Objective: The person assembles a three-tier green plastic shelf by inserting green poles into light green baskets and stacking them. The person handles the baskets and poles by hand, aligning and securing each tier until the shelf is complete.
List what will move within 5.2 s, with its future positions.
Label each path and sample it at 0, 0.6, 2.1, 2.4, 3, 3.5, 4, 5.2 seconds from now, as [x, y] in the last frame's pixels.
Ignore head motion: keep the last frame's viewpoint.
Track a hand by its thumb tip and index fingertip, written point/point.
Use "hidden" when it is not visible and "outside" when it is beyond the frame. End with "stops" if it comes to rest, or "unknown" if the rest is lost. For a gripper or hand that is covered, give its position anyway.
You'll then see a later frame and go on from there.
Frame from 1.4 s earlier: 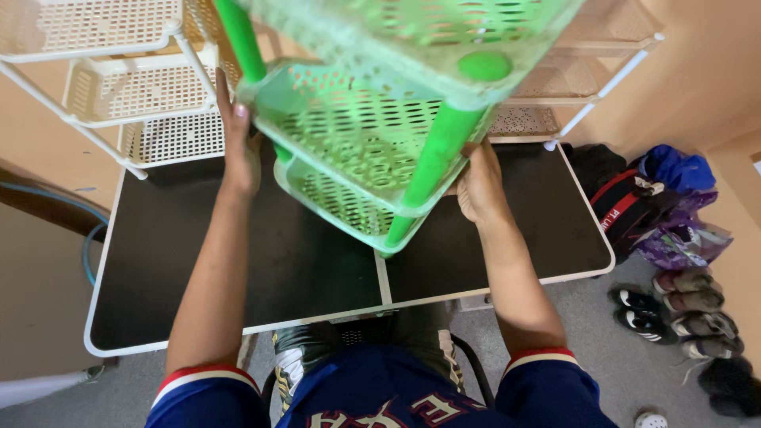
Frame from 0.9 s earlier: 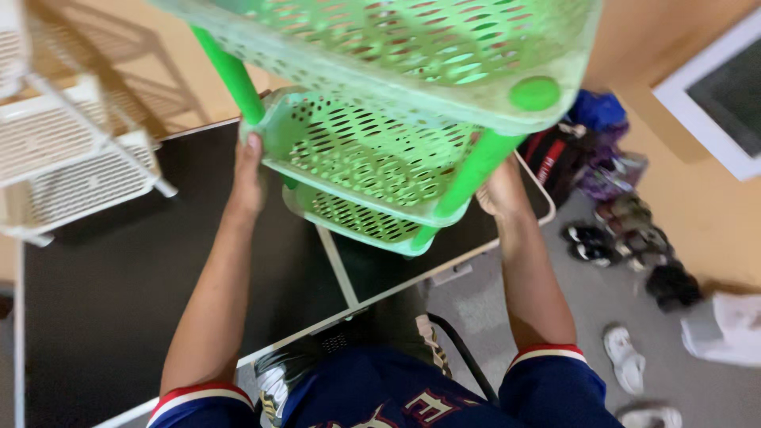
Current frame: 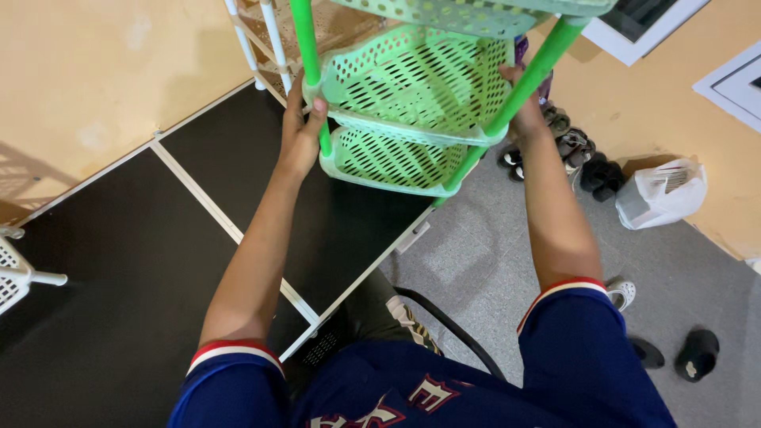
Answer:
green three-tier plastic shelf: [410, 86] [409, 77] [379, 95] stops
left hand: [322, 98]/[306, 65] [316, 85]/[299, 58] [336, 117]/[306, 85] [326, 145]/[309, 130] [141, 247]/[136, 247] outside outside [26, 356]/outside
right hand: [504, 69]/[487, 66] [491, 62]/[476, 62] [528, 94]/[521, 95] [454, 162]/[456, 157] [239, 212]/[236, 212] [55, 292]/[48, 293] outside [80, 307]/[45, 288]

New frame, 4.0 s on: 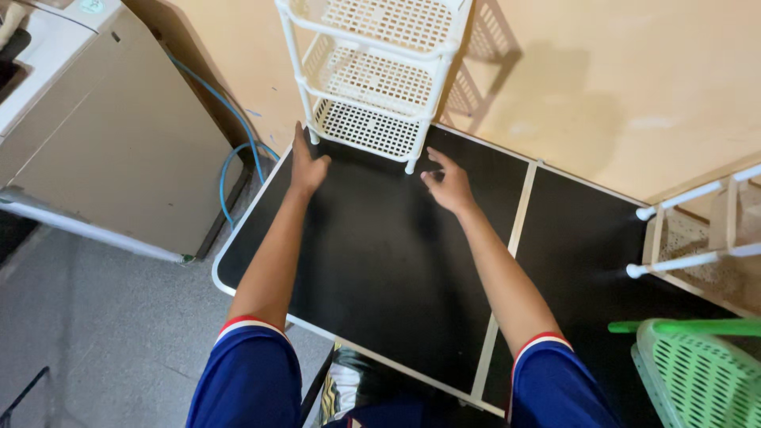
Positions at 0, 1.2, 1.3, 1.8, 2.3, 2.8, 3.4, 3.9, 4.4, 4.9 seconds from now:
left hand: [327, 158]/[294, 118] [375, 212]/[356, 174] [385, 226]/[370, 191] [441, 268]/[433, 229] [467, 282]/[462, 241] stops
right hand: [422, 172]/[426, 145] [417, 221]/[421, 193] [429, 238]/[430, 212] [531, 299]/[547, 273] [561, 315]/[580, 291] stops

